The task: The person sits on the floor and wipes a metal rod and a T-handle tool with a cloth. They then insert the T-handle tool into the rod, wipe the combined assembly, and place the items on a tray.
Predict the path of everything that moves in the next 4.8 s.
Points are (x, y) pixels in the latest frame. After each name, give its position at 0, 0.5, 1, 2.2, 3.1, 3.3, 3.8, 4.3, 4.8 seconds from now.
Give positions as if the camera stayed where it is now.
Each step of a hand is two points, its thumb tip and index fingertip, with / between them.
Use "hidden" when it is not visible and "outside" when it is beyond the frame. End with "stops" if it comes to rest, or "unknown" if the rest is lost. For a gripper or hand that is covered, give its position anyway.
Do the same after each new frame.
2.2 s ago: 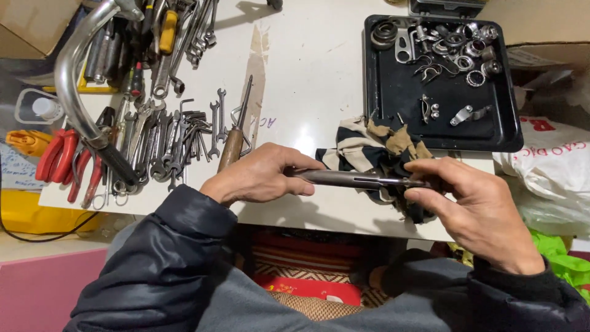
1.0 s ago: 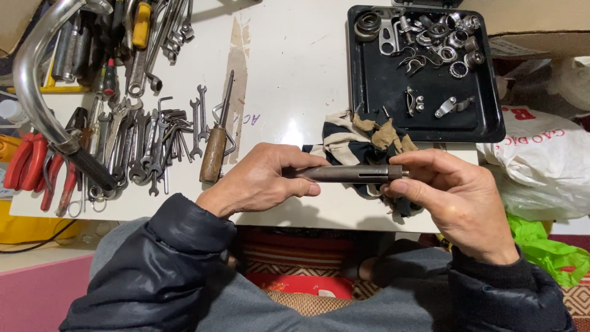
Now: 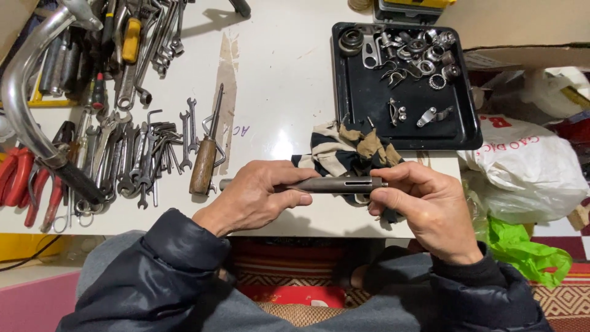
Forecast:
slotted metal rod: (302, 185) (307, 184) (313, 196) (331, 93) (329, 87) (332, 85) (335, 81) (334, 76) (334, 76)
black and white striped cloth: (327, 153) (327, 153) (327, 153) (327, 153) (327, 153) (327, 153) (327, 153) (327, 153) (356, 165)
black and tan striped cloth: (375, 155) (375, 155) (375, 155) (375, 155) (375, 155) (375, 155) (379, 158) (384, 162) (430, 162)
left hand: (308, 200)/(318, 180) (310, 200)/(321, 183) (317, 212)/(317, 197) (282, 148)/(274, 128) (283, 158)/(281, 137) (284, 159)/(281, 139) (285, 162)/(282, 141) (295, 162)/(292, 141) (335, 183)/(332, 146)
right hand: (379, 198)/(374, 178) (375, 193)/(372, 166) (343, 230)/(343, 208) (318, 94)/(333, 100) (320, 98)/(330, 73) (328, 96)/(335, 74) (333, 89)/(337, 72) (370, 163)/(389, 136) (441, 166)/(444, 141)

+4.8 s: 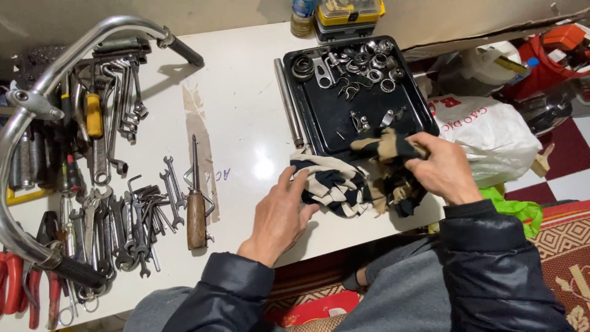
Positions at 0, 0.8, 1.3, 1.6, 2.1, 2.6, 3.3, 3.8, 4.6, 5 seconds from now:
black and white striped cloth: (330, 184) (316, 202) (317, 212) (306, 200) (304, 187) (341, 147) (342, 157) (334, 155) (300, 173) (303, 202)
black and tan striped cloth: (392, 171) (421, 182) stops
left hand: (315, 206)/(304, 172) (298, 167)/(305, 177) (261, 158)/(279, 165) (290, 172)/(299, 179) (298, 182)/(309, 182) (301, 187)/(334, 172) (290, 173)/(327, 165) (309, 182)/(327, 161) (284, 179)/(275, 163) (270, 167)/(281, 164)
right hand: (406, 166)/(402, 143) (328, 192)/(335, 161) (319, 199)/(308, 199) (314, 198)/(308, 188) (305, 204)/(300, 181) (348, 149)/(345, 130) (351, 151)/(339, 129) (342, 151)/(326, 136) (311, 209)/(305, 202) (302, 218)/(303, 158)

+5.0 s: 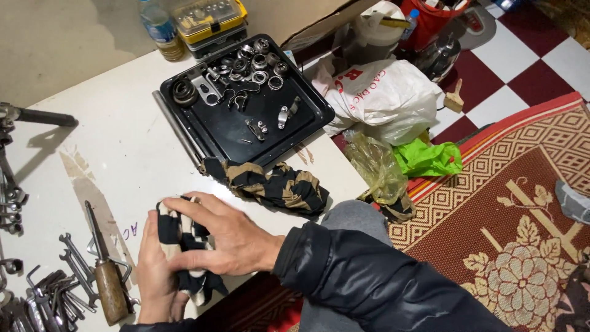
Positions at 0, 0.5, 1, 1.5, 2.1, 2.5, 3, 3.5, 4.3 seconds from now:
black and white striped cloth: (186, 244) (200, 217) stops
black and tan striped cloth: (272, 184) (257, 185) (308, 144) (302, 119) (296, 118) stops
white bag with red lettering: (383, 98) (383, 98) (383, 98) (383, 98) (383, 98) (383, 98) (383, 98) (381, 83) (388, 67)
left hand: (150, 217)/(173, 204) (218, 232)/(203, 217) (225, 237)/(212, 220) (227, 238)/(216, 221) (241, 228)/(234, 218) (247, 220)/(241, 215) (245, 229)/(242, 227) (235, 241)/(230, 240) (234, 242)/(230, 243)
right hand: (176, 266)/(165, 201) (288, 214)/(263, 183) (323, 150)/(308, 133) (293, 116)/(305, 103) (384, 189)/(393, 185) (397, 181)/(407, 175) (371, 138)/(375, 121) (375, 127)/(371, 125) (372, 106)/(396, 102)

